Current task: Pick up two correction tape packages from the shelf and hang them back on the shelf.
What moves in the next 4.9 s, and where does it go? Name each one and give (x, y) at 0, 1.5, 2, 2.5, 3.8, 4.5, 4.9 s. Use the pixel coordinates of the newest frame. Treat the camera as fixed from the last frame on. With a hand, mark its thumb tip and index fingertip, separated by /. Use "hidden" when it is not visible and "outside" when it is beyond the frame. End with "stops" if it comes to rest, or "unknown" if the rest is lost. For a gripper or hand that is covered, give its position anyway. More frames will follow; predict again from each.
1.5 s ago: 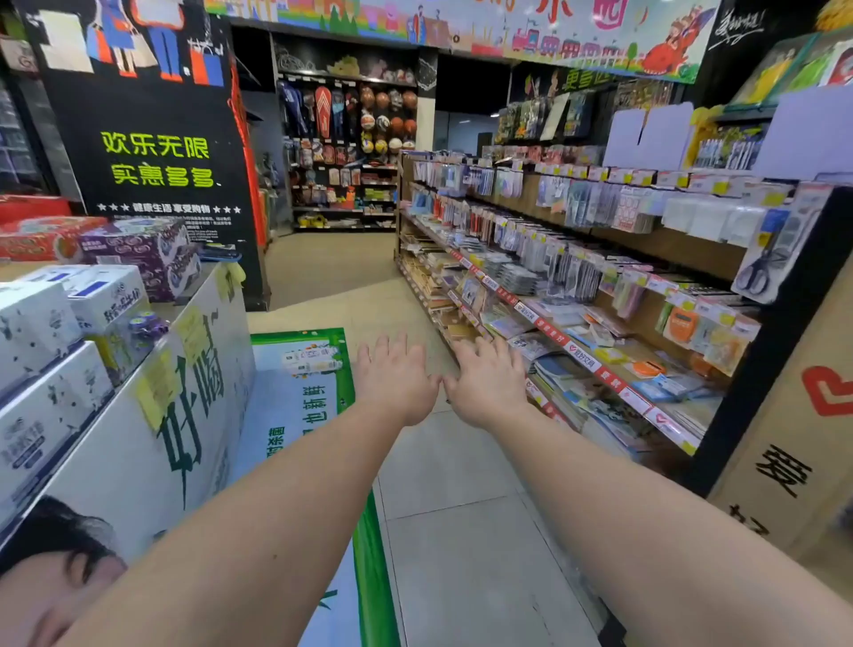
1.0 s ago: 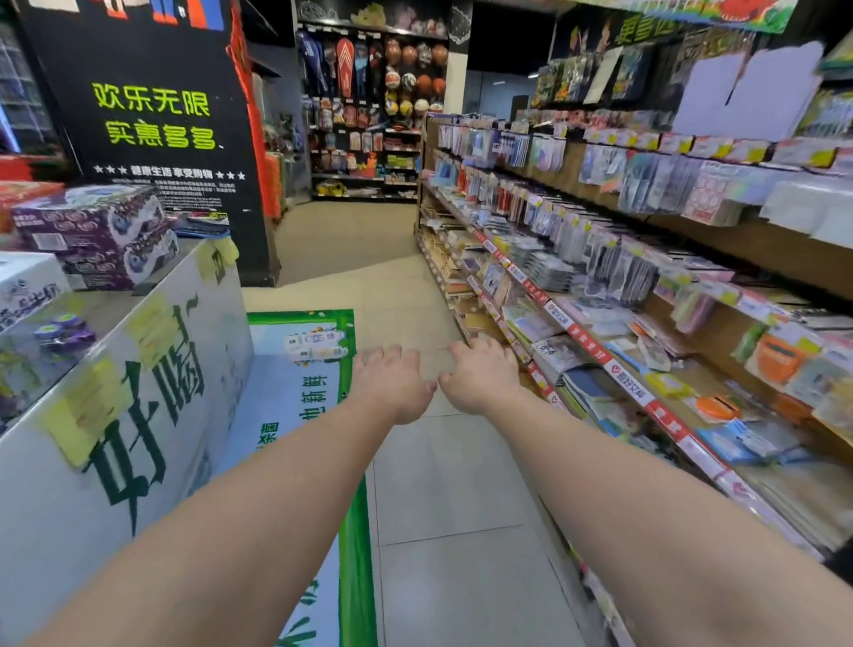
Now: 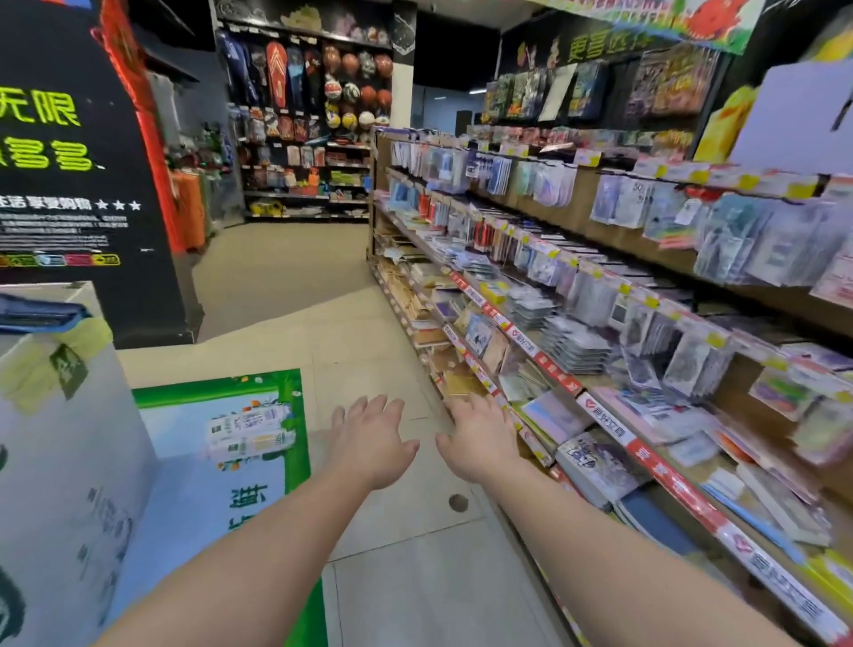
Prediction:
white correction tape package with navy header: (589, 341) (589, 341) (589, 341) (585, 343) (541, 314) (476, 242) (461, 215)
white correction tape package with navy header: (565, 327) (565, 327) (565, 327) (564, 325) (517, 295) (451, 232) (438, 205)
left hand: (418, 433)/(401, 395) (490, 301)/(492, 294) (543, 298)/(538, 302) (566, 311)/(559, 318) (509, 295)/(508, 301) (449, 234)/(449, 238) (435, 207)/(435, 212)
right hand: (440, 428)/(448, 397) (510, 309)/(525, 308) (574, 317)/(590, 317) (579, 324)/(603, 341) (524, 305)/(538, 315) (467, 237)/(473, 242) (452, 209)/(460, 216)

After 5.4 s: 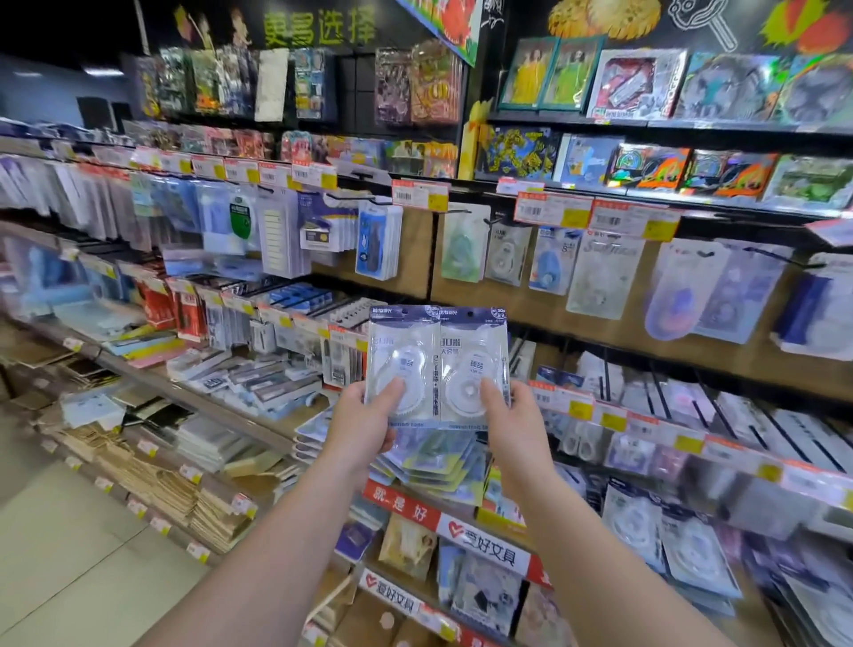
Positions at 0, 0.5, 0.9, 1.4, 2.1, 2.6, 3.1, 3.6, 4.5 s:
white correction tape package with navy header: (472, 367) (484, 290) (480, 267) (477, 261) (488, 258) (497, 251) (504, 248) (503, 246) (491, 210)
white correction tape package with navy header: (403, 364) (426, 291) (419, 272) (415, 273) (413, 270) (415, 270) (409, 270) (410, 268) (460, 258)
left hand: (399, 374)/(392, 382) (420, 301)/(416, 306) (414, 286)/(414, 291) (411, 289)/(412, 294) (409, 287)/(411, 291) (410, 288)/(412, 290) (404, 288)/(405, 290) (406, 288)/(407, 287) (454, 287)/(453, 280)
right hand: (489, 373)/(489, 379) (494, 301)/(494, 302) (488, 282)/(491, 283) (480, 269)/(497, 276) (490, 282)/(497, 299) (502, 273)/(508, 289) (505, 269)/(509, 289) (504, 269)/(501, 290) (470, 297)/(470, 306)

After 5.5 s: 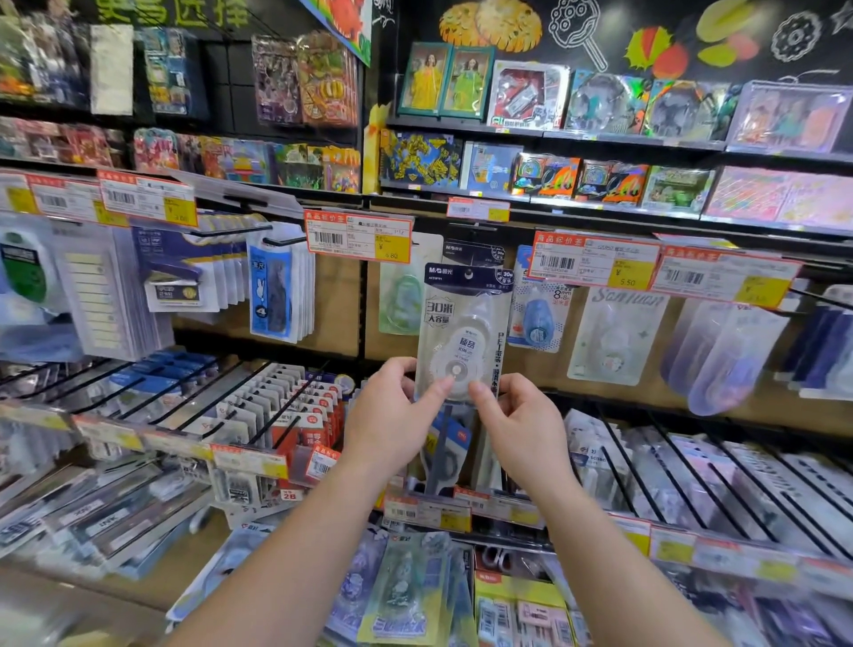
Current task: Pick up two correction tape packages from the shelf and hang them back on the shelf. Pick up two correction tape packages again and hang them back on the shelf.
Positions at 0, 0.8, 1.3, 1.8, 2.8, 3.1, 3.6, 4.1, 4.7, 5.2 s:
white correction tape package with navy header: (462, 332) (464, 304) (469, 292) (469, 288) (477, 299) stops
left hand: (448, 370)/(427, 364) (460, 358)/(434, 335) (456, 364)/(425, 320) (458, 356)/(426, 315) (479, 392)/(444, 380) (547, 426)/(514, 402) (831, 630)/(826, 562) outside outside outside
right hand: (475, 378)/(485, 400) (474, 339)/(483, 362) (477, 328)/(484, 335) (475, 321)/(485, 328) (477, 395)/(488, 365) (538, 430)/(550, 393) (825, 641)/(823, 574) outside outside outside

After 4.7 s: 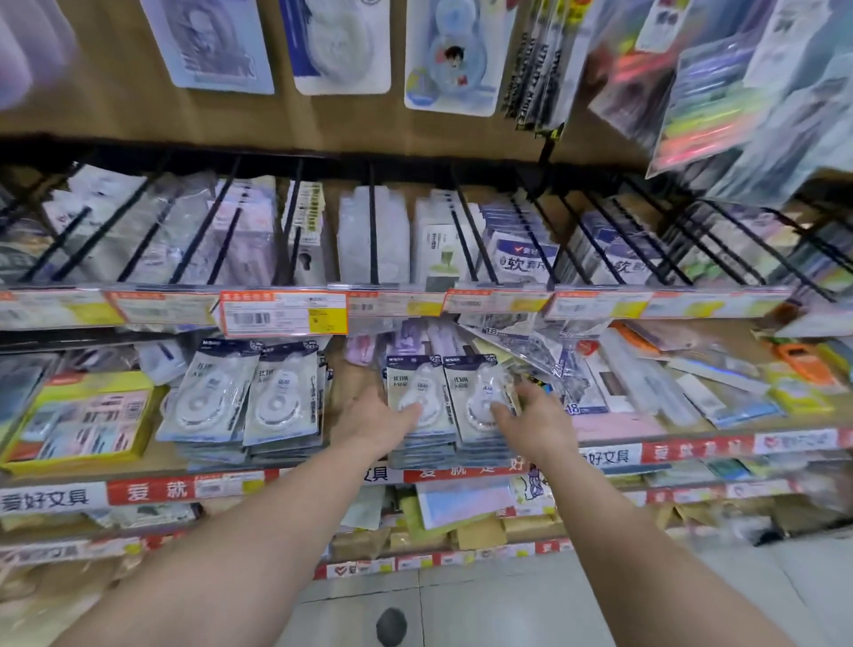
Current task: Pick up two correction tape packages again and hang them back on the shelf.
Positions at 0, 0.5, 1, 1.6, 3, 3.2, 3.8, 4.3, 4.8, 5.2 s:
white correction tape package with navy header: (481, 398) (485, 398) (415, 400) outside hidden hidden hidden outside outside outside
white correction tape package with navy header: (418, 396) (413, 399) (341, 404) outside outside outside outside outside outside outside
left hand: (423, 403)/(382, 393) (419, 413)/(396, 422) (353, 415)/(330, 418) outside outside outside outside outside outside outside
right hand: (492, 400)/(518, 384) (490, 402)/(521, 399) (421, 403)/(451, 398) outside outside outside outside outside outside outside

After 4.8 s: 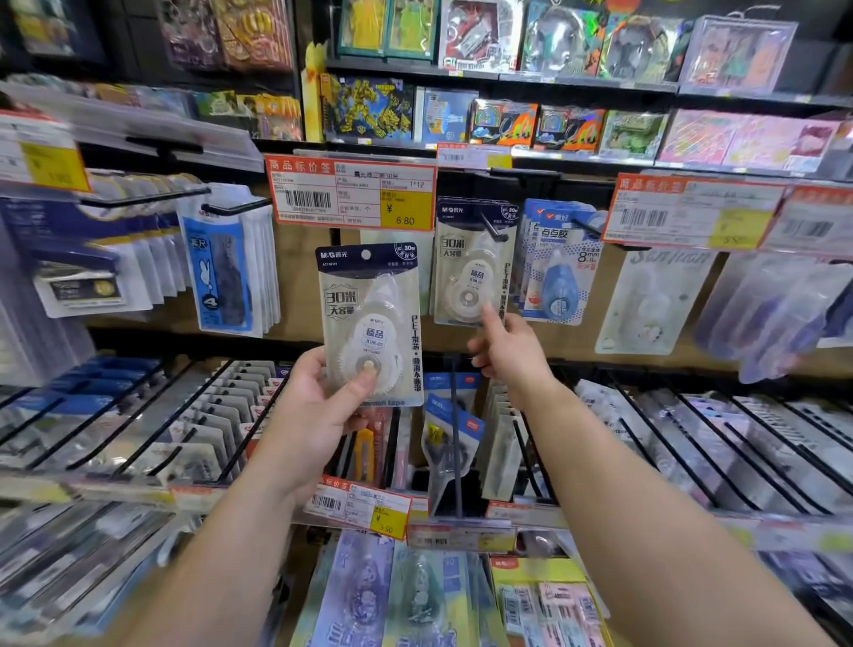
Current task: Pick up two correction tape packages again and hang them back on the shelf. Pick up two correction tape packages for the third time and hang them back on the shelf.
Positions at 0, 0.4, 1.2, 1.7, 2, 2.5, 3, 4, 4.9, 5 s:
white correction tape package with navy header: (475, 264) (483, 211) (483, 211) (483, 211) (483, 211) (483, 211) hidden hidden hidden hidden
white correction tape package with navy header: (371, 326) (378, 330) (488, 325) (495, 322) (490, 311) (478, 283) (474, 265) stops
left hand: (376, 370)/(361, 349) (381, 375)/(368, 352) (481, 387)/(458, 352) (490, 379)/(468, 350) (467, 375)/(444, 364) (461, 331)/(438, 332) (460, 308)/(430, 309) (454, 350)/(420, 333) outside outside
right hand: (486, 302)/(493, 316) (481, 321)/(486, 333) (502, 389)/(500, 417) (516, 385)/(515, 415) (511, 375)/(519, 399) (496, 327)/(509, 358) (489, 308)/(500, 328) (494, 347)/(518, 347) outside outside

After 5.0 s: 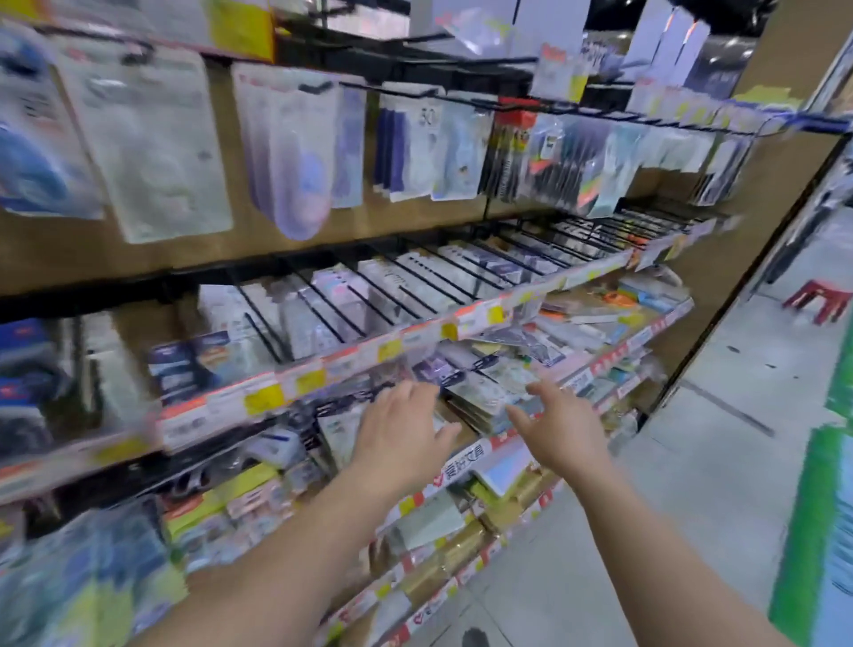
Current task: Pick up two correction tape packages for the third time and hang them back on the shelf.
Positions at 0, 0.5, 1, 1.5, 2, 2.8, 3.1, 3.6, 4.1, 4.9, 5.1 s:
white correction tape package with navy header: (510, 376) (510, 376) (507, 381) (512, 387) (508, 396) outside outside outside outside outside outside
white correction tape package with navy header: (477, 392) (477, 392) (477, 393) (476, 396) (492, 414) outside hidden outside outside outside outside
left hand: (457, 419)/(434, 385) (503, 396)/(481, 397) (494, 382)/(444, 393) (495, 392)/(474, 406) (510, 413)/(501, 417) outside unknown
right hand: (506, 400)/(528, 383) (545, 382)/(551, 371) (520, 370)/(533, 368) (526, 379)/(535, 381) (534, 389)/(527, 386) outside outside outside outside outside outside

